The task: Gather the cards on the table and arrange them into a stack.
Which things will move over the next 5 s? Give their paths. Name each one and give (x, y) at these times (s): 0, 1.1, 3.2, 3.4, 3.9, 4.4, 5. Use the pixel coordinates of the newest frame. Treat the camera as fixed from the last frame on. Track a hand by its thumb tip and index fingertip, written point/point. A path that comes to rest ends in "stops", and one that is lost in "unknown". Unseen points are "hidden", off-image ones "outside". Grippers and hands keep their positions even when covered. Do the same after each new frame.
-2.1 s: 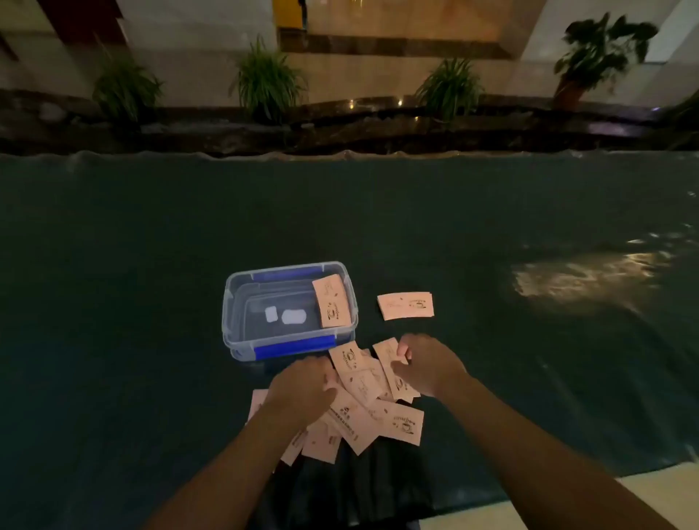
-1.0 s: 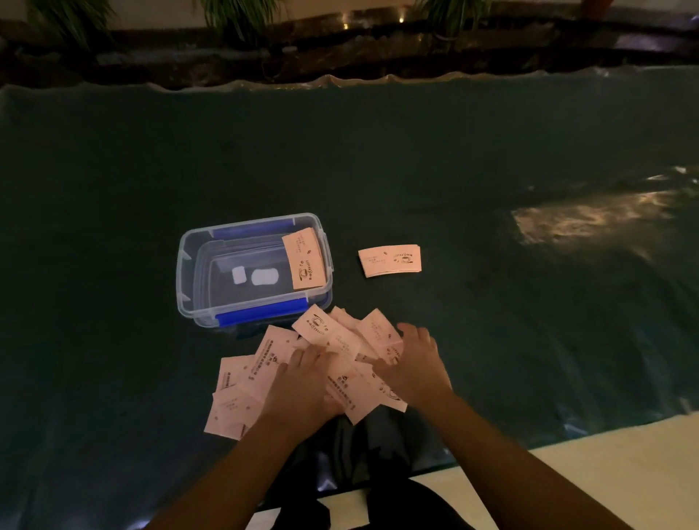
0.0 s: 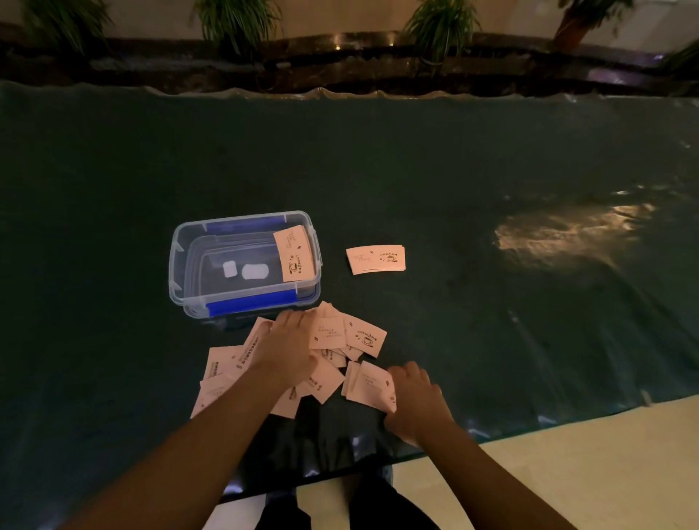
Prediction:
bunch of pink cards: (369, 386) (344, 328) (366, 333) (373, 341) (345, 363) (339, 358) (356, 360)
left hand: (317, 350)/(315, 305) (351, 344)/(353, 350) (366, 334)/(359, 323) (370, 344)/(364, 325) (307, 378)/(300, 383) (336, 373)/(328, 354) (350, 386)/(345, 353)
right hand: (385, 417)/(387, 368) (352, 341)/(360, 306) (359, 335)/(369, 312) (366, 339)/(372, 325) (346, 356)/(341, 339) (337, 351)/(337, 336) (351, 357)/(355, 340)

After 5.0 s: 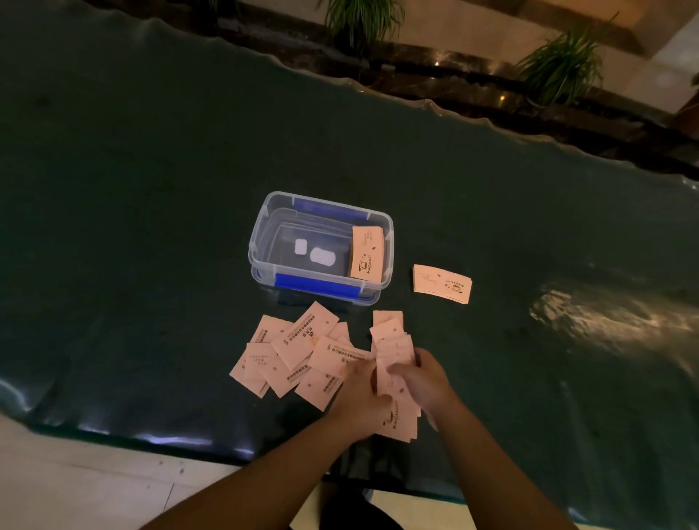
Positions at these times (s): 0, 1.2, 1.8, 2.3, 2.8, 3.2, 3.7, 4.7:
bunch of pink cards: (395, 375) (364, 405) (381, 394) (356, 405) (355, 403) (367, 388) (339, 368) (293, 352)
left hand: (385, 399)/(387, 365) (344, 403)/(343, 372) (326, 403)/(345, 367) (321, 381)/(328, 360) (303, 343)/(282, 312) (287, 356)/(255, 326) (323, 386)/(315, 348) (272, 389)/(253, 359)
right hand: (391, 370)/(398, 354) (367, 399)/(370, 386) (378, 382)/(374, 367) (345, 405)/(359, 365) (348, 410)/(356, 377) (362, 385)/(358, 365) (337, 357)/(336, 343) (315, 375)/(293, 326)

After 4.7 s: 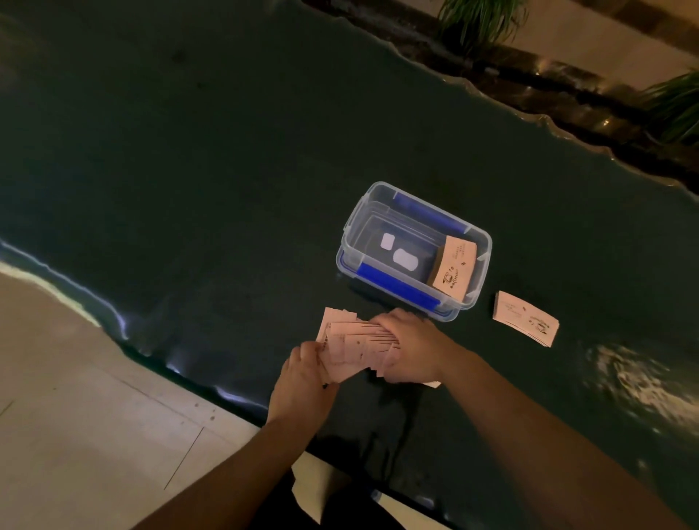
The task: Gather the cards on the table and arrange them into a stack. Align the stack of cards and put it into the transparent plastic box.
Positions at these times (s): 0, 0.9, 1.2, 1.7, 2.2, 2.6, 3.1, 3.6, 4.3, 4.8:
bunch of pink cards: (364, 348) (380, 351) (370, 348) (373, 349) (368, 372) (352, 349) (359, 353) (412, 356) (589, 344) (562, 323)
left hand: (337, 377)/(323, 342) (350, 340)/(342, 304) (346, 349)/(334, 317) (345, 348)/(335, 316) (335, 360)/(327, 329) (350, 330)/(340, 328) (365, 332)/(363, 342) (431, 354)/(437, 342) (597, 351)/(593, 342) (587, 328)/(565, 334)
right hand: (382, 376)/(367, 321) (395, 391)/(386, 330) (384, 394)/(380, 330) (383, 392)/(393, 329) (371, 371)/(375, 357) (354, 341)/(358, 340) (367, 343)/(373, 335) (423, 343)/(424, 329) (630, 372)/(612, 356) (585, 330)/(592, 329)

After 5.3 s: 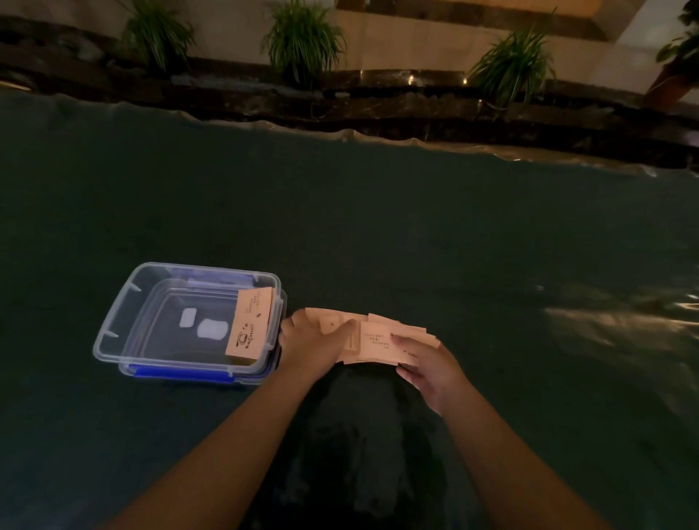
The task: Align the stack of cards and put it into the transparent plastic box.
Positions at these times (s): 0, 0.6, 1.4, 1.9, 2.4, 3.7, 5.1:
bunch of pink cards: (366, 339) (368, 336) (367, 365) (360, 375) (362, 386) (354, 395) (368, 383)
left hand: (351, 320)/(299, 308) (356, 317)/(321, 320) (364, 343)/(326, 337) (376, 369)/(360, 352) (375, 422)/(358, 352) (365, 433)/(354, 358) (355, 423)/(340, 346)
right hand: (391, 343)/(402, 336) (378, 329)/(391, 320) (377, 361)/(376, 359) (370, 393)/(376, 376) (355, 439)/(355, 381) (334, 427)/(359, 357) (377, 425)/(406, 348)

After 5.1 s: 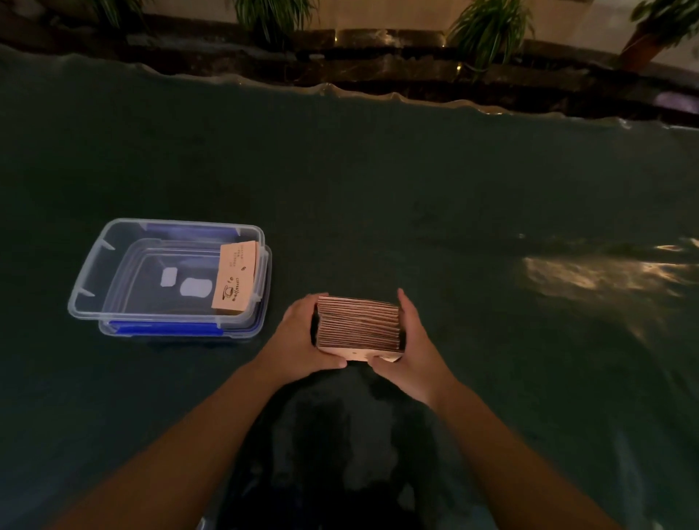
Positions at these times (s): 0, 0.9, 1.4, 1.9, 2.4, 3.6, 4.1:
bunch of pink cards: (358, 328) (356, 333) (357, 332) (358, 334) (323, 299) (172, 264) (178, 270)
left hand: (347, 365)/(328, 295) (349, 366)/(326, 296) (347, 361)/(331, 303) (352, 363)/(336, 308) (323, 333)/(310, 281) (172, 259)/(180, 252) (178, 263)/(181, 266)
right hand: (369, 366)/(394, 293) (369, 364)/(394, 294) (375, 365)/(397, 291) (374, 366)/(388, 312) (326, 367)/(337, 319) (160, 285)/(195, 266) (163, 288)/(202, 272)

